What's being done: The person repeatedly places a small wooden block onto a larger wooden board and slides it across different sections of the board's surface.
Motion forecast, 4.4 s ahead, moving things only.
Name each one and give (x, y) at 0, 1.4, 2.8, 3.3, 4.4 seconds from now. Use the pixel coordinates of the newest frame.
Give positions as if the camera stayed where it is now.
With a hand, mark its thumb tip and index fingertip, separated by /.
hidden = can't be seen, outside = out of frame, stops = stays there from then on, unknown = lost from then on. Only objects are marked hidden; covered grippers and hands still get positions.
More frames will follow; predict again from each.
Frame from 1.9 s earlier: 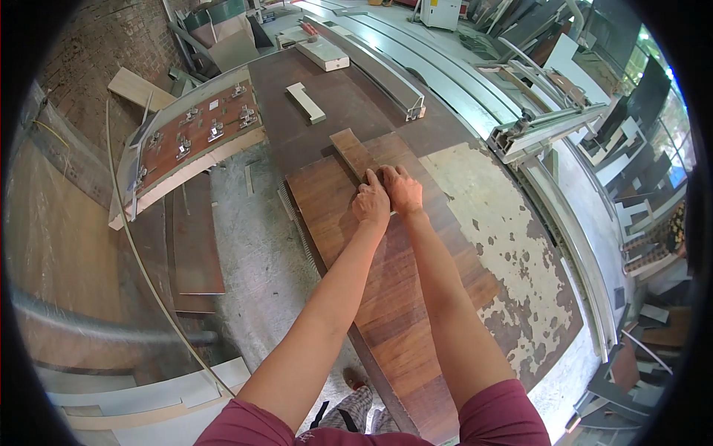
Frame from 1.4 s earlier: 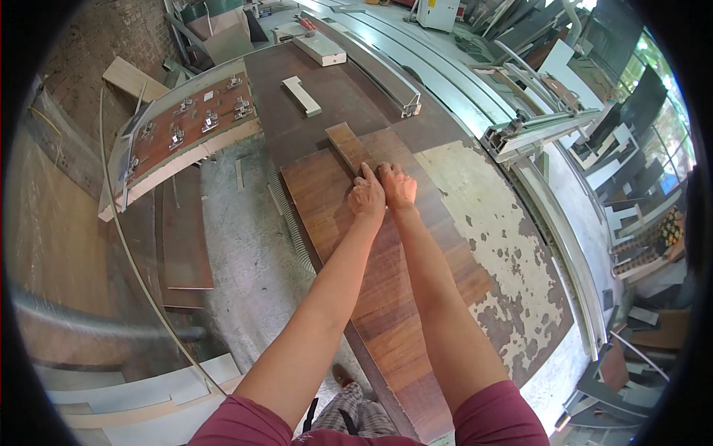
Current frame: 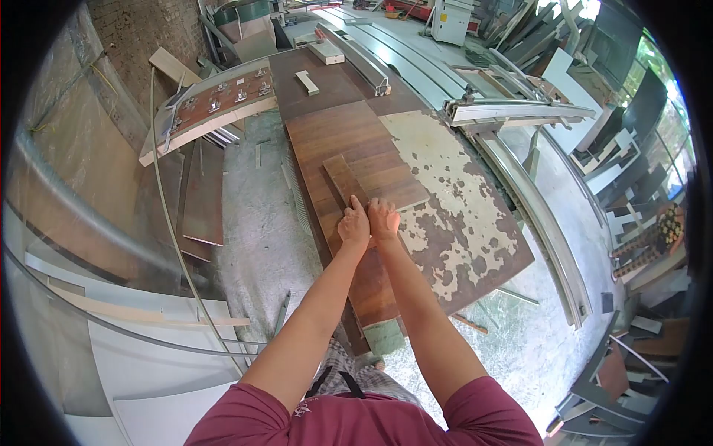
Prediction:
small brown wooden block: (349, 190) (355, 209) (355, 209) (355, 210) (361, 169)
left hand: (359, 209)/(350, 196) (365, 235)/(357, 217) (366, 234)/(355, 217) (365, 235)/(353, 216) (369, 192)/(359, 180)
right hand: (373, 208)/(375, 207) (380, 229)/(383, 229) (382, 227)/(383, 223) (382, 227)/(383, 224) (375, 188)/(376, 184)

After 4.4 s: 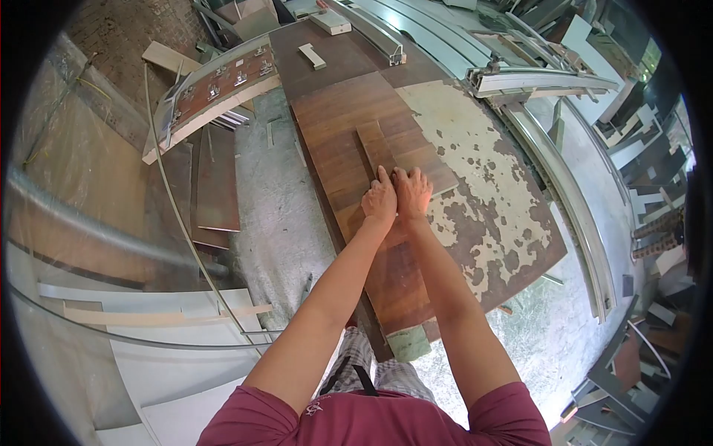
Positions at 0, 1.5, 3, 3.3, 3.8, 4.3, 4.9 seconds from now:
small brown wooden block: (380, 155) (403, 207) (398, 149) (388, 126) (370, 95) (376, 101) (423, 159)
left hand: (390, 182)/(377, 167) (411, 231)/(394, 214) (406, 181)/(394, 160) (394, 153)/(384, 137) (374, 110)/(364, 101) (380, 117)/(370, 108) (430, 186)/(418, 168)
right hand: (397, 177)/(398, 172) (408, 226)/(421, 217) (419, 170)/(417, 158) (408, 144)/(405, 137) (382, 103)/(382, 101) (390, 111)/(390, 109) (444, 178)/(441, 166)

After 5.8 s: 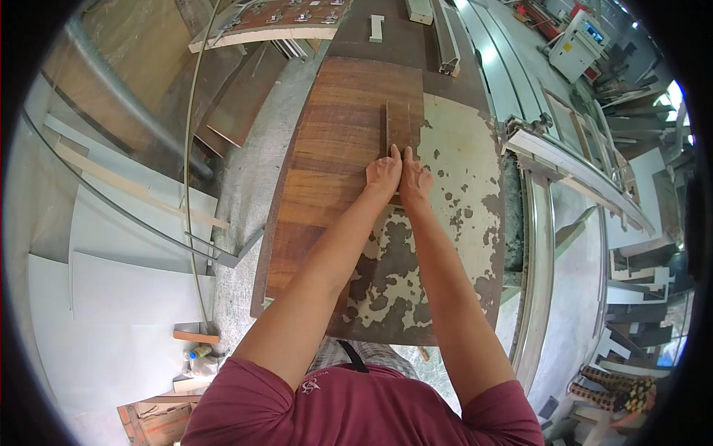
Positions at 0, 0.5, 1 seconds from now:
small brown wooden block: (399, 140) (403, 100) (404, 88)
left hand: (392, 165)/(391, 145) (397, 117)/(395, 104) (398, 103)/(395, 91)
right hand: (406, 171)/(412, 151) (411, 120)/(413, 109) (412, 105)/(414, 97)

